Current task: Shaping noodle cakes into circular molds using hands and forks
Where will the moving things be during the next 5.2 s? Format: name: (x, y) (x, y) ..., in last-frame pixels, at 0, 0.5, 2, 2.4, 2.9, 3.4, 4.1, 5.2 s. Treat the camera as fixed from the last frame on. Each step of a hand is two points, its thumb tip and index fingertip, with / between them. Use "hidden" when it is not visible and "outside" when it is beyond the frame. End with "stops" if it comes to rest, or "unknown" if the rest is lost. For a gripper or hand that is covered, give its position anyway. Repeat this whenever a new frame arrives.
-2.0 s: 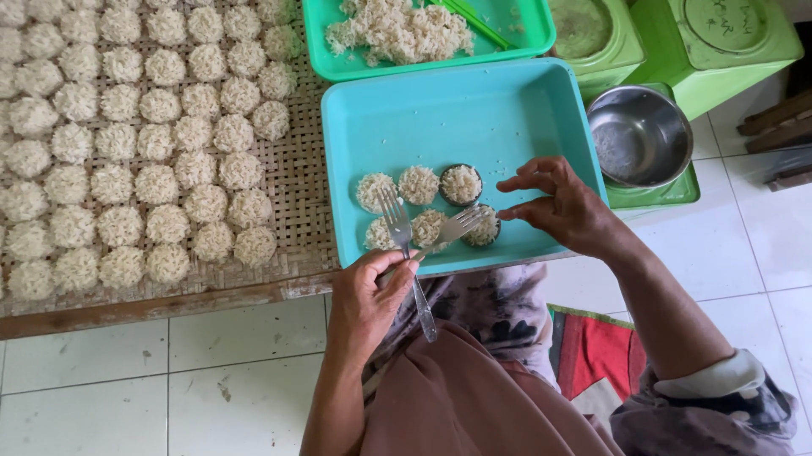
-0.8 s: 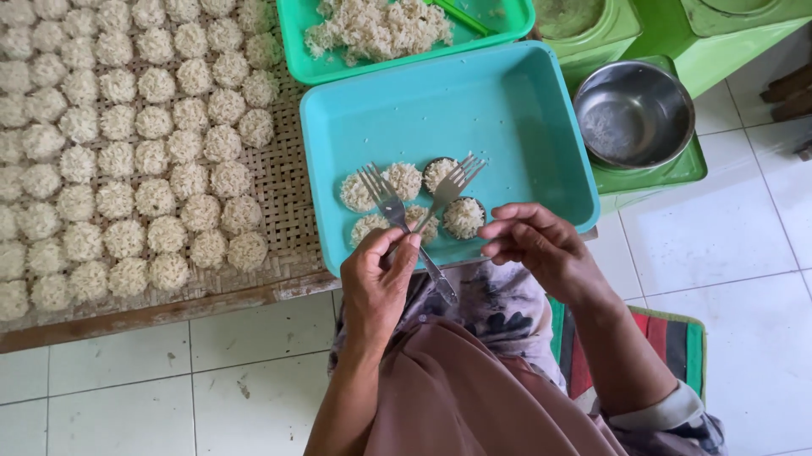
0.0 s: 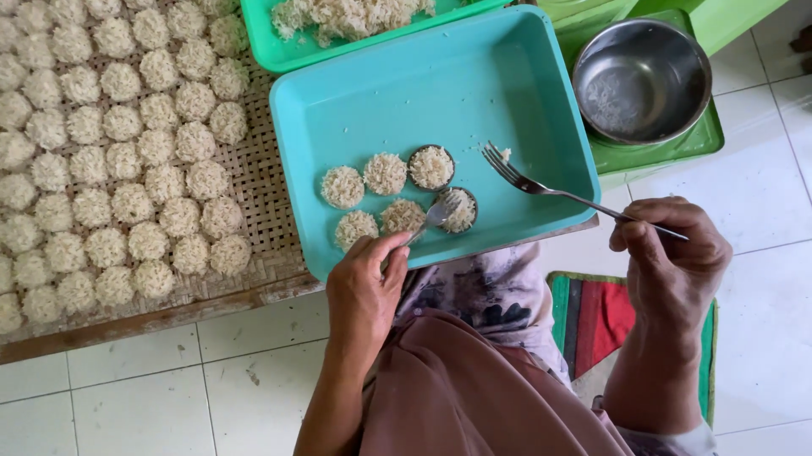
metal fork: (577, 199) (551, 228) (533, 203) (519, 218) (529, 210) (525, 204) (529, 206) (515, 217)
metal fork: (416, 233) (411, 231) (415, 238) (416, 235) (408, 238) (404, 238) (411, 235) (398, 250)
left hand: (405, 254)/(405, 235) (403, 254)/(400, 233) (405, 251)/(413, 240) (404, 251)/(413, 236) (395, 254)/(403, 240) (395, 254)/(403, 241) (400, 251)/(407, 237) (388, 262)/(394, 249)
right hand: (633, 227)/(641, 217) (576, 235)/(585, 221) (562, 208)/(553, 209) (541, 218)/(529, 225) (558, 206)/(551, 211) (554, 205)/(547, 206) (558, 207)/(550, 210) (535, 211)/(530, 216)

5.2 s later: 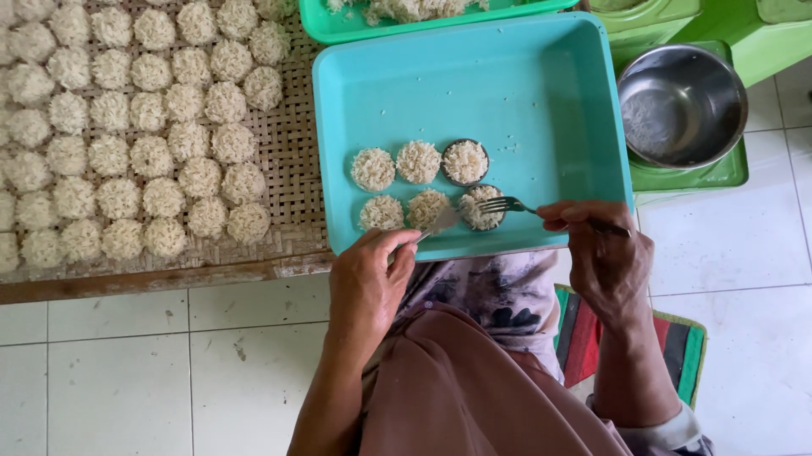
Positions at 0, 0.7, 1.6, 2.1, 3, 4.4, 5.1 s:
metal fork: (549, 215) (553, 204) (543, 215) (547, 215) (559, 218) (494, 196) (524, 215)
metal fork: (425, 236) (438, 229) (445, 230) (435, 237) (455, 229) (401, 233) (409, 245)
left hand: (414, 247)/(420, 234) (424, 242)/(433, 231) (427, 245)/(435, 232) (427, 249)/(431, 235) (441, 243)/(449, 232) (391, 246)/(400, 232) (401, 257)/(407, 244)
right hand: (571, 211)/(565, 215) (579, 204)/(571, 204) (574, 210)/(565, 217) (581, 207)/(575, 206) (594, 222)/(572, 232) (509, 194)/(492, 200) (548, 214)/(531, 219)

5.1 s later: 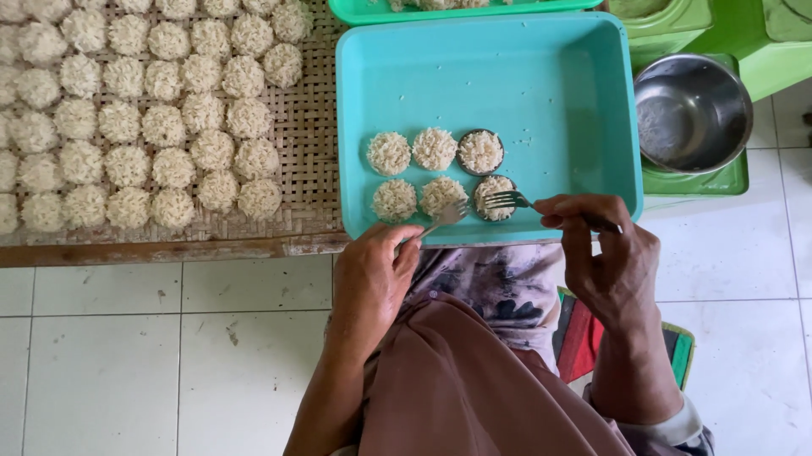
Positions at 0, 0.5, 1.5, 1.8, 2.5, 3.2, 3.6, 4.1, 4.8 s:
metal fork: (546, 209) (568, 215) (591, 205) (578, 211) (570, 204) (600, 208) (586, 218) (539, 217) (366, 228)
metal fork: (425, 232) (440, 234) (453, 230) (458, 227) (450, 223) (436, 221) (437, 226) (449, 210) (370, 186)
left hand: (416, 243)/(423, 231) (430, 250)/(429, 233) (441, 245)/(442, 232) (445, 241)/(446, 226) (439, 239)/(440, 222) (430, 236)/(430, 217) (428, 238)/(434, 226) (432, 227)/(439, 215) (358, 205)/(375, 215)
right hand: (570, 210)/(553, 213) (596, 223)/(592, 211) (621, 213)/(623, 209) (603, 219)/(604, 214) (593, 214)/(595, 216) (629, 220)/(633, 215) (619, 223)/(609, 227) (537, 266)/(524, 264) (490, 169)/(483, 106)

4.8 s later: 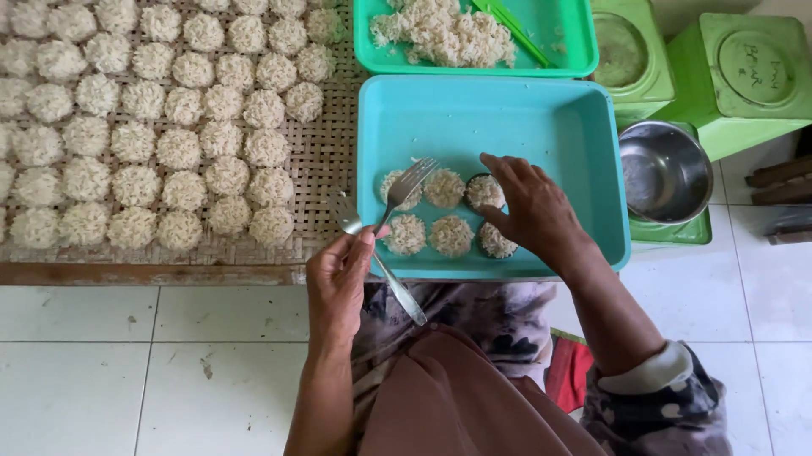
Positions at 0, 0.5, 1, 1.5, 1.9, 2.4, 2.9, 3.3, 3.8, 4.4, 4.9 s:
metal fork: (378, 260) (370, 258) (375, 260) (382, 259) (387, 260) (392, 261) (396, 259) (400, 260) (405, 258) (407, 258) (408, 253)
metal fork: (384, 219) (384, 221) (391, 221) (398, 221) (405, 222) (412, 224) (418, 224) (422, 224) (427, 224) stops
dark ring mold: (485, 193) (479, 194) (498, 185) (523, 183) stops
dark ring mold: (497, 239) (497, 239) (497, 239) (497, 239) (497, 239) (497, 239) (499, 235) (545, 219) (533, 231) stops
left hand: (372, 236)/(386, 247) (369, 236)/(381, 242) (375, 241)/(388, 244) (382, 238)/(394, 247) (389, 239)/(400, 252) (395, 242)/(401, 263) (401, 243)/(407, 263) (406, 241)/(410, 266) (411, 241)/(415, 264) (412, 243)/(420, 255) (414, 239)/(421, 254)
right hand: (486, 210)/(482, 154) (461, 212)/(470, 167) (497, 207)/(491, 148) (528, 186)/(534, 161) (554, 189)/(542, 175) (525, 220)/(505, 205) (507, 223)/(506, 206) (560, 211)/(558, 201) (553, 223)/(554, 220) (553, 210)/(531, 207) (568, 209)/(559, 208)

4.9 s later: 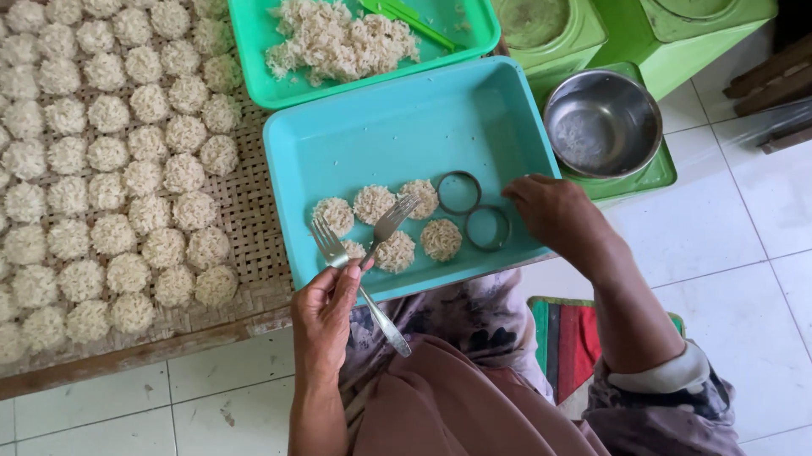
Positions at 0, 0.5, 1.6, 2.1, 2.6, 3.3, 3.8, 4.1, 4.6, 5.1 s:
metal fork: (355, 285) (352, 284) (350, 290) (353, 290) (364, 281) (369, 270) (363, 270) (350, 274) stops
metal fork: (373, 248) (366, 248) (364, 254) (368, 252) (381, 244) (385, 229) (374, 234) (360, 240) stops
small clump of noodle mixture: hidden hidden hidden hidden hidden hidden hidden hidden (318, 32) (335, 3)
left hand: (357, 271)/(369, 283) (353, 269)/(365, 275) (351, 274)/(362, 288) (353, 273)/(364, 291) (365, 267)/(372, 259) (369, 250)/(378, 266) (361, 256)/(369, 254) (346, 261)/(353, 253) stops
right hand: (517, 200)/(508, 200) (498, 222)/(501, 213) (453, 220)/(443, 221) (465, 212)/(461, 210) (609, 145)/(597, 138) (674, 127)/(673, 124) (570, 51)/(566, 36) (406, 60)/(381, 37) (319, 52)/(310, 46) (349, 20)/outside

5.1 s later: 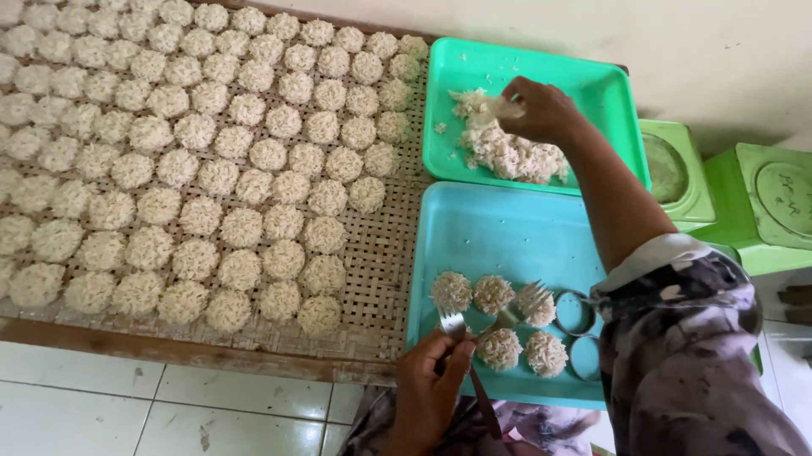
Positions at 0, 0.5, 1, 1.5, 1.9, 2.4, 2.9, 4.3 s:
small clump of noodle mixture: (505, 110) (508, 134) (552, 140) (595, 158) (598, 313) (572, 312) (577, 306) (577, 306)
right hand: (503, 124)/(507, 99) (496, 138)/(497, 128) (549, 148)/(548, 130) (582, 170)/(582, 152) (617, 319)/(587, 301) (581, 318)/(579, 314) (543, 120)/(540, 115) (520, 135)/(521, 117)

